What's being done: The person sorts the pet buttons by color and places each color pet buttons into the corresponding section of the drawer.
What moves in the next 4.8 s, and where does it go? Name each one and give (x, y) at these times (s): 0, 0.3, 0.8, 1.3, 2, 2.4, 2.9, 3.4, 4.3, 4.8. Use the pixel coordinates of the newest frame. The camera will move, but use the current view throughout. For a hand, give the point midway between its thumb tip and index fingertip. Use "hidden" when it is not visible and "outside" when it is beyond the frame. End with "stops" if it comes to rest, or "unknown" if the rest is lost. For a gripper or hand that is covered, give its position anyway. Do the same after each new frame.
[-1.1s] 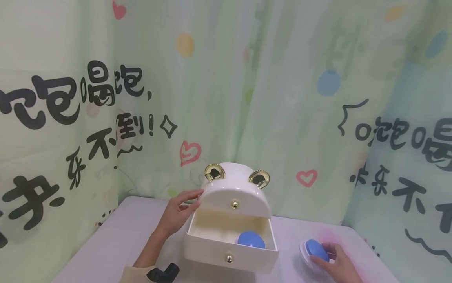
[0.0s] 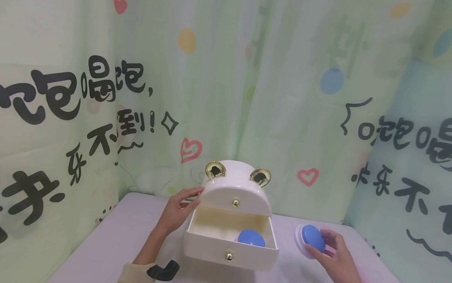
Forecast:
blue pet button: (311, 239) (311, 238) (308, 234) (303, 233) (295, 230) (286, 226) (278, 225) (269, 224) (256, 225) (221, 226)
right hand: (318, 233) (317, 233) (314, 230) (309, 229) (301, 228) (291, 227) (285, 226) (276, 226) (264, 227) (261, 227)

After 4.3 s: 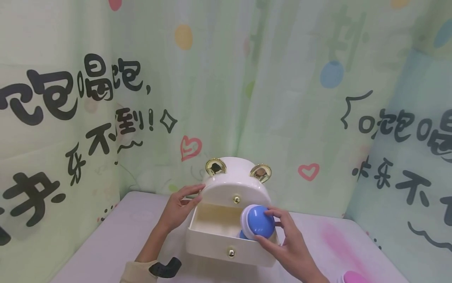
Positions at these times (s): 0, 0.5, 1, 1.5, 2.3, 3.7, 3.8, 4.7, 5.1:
blue pet button: (258, 222) (221, 223) stops
right hand: (265, 223) (262, 223) (263, 224) (260, 232) (245, 252) (235, 257) (235, 256) (235, 255) (235, 251)

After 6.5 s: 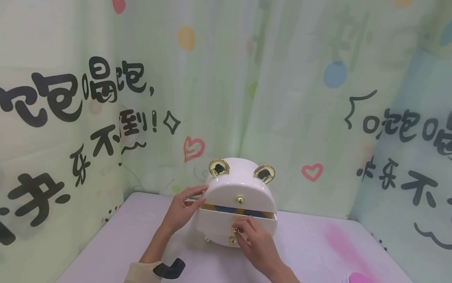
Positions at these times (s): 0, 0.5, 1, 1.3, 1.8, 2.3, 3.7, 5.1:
right hand: (240, 229) (242, 224) (241, 223) (242, 224) (243, 232) (240, 240) (239, 240) (239, 253)

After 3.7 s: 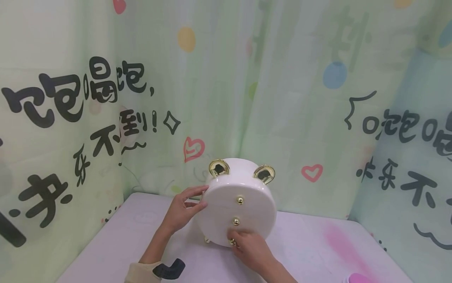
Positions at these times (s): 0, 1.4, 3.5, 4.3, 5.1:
white curved drawer with gold knob: (233, 240) (233, 245) (232, 259) stops
right hand: (239, 240) (239, 254) outside (265, 257) (297, 256)

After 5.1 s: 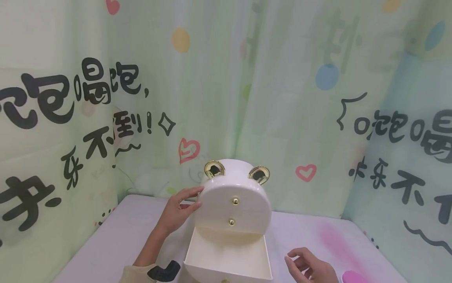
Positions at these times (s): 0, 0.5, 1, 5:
right hand: (292, 255) (307, 259) (311, 267) (328, 270)

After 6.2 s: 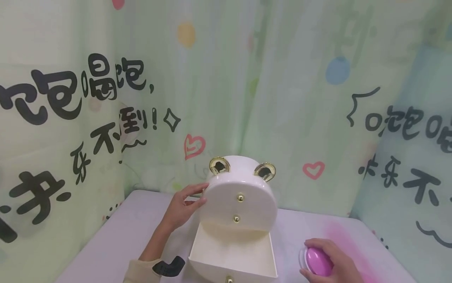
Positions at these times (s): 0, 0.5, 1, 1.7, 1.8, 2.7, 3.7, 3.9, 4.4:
pink pet button: (316, 261) (301, 256) (289, 252) (274, 247) (272, 247) (257, 252) (230, 260) stops
right hand: (306, 254) (292, 251) (280, 247) (268, 243) (266, 243) (252, 249) (258, 249) (264, 249) (285, 255)

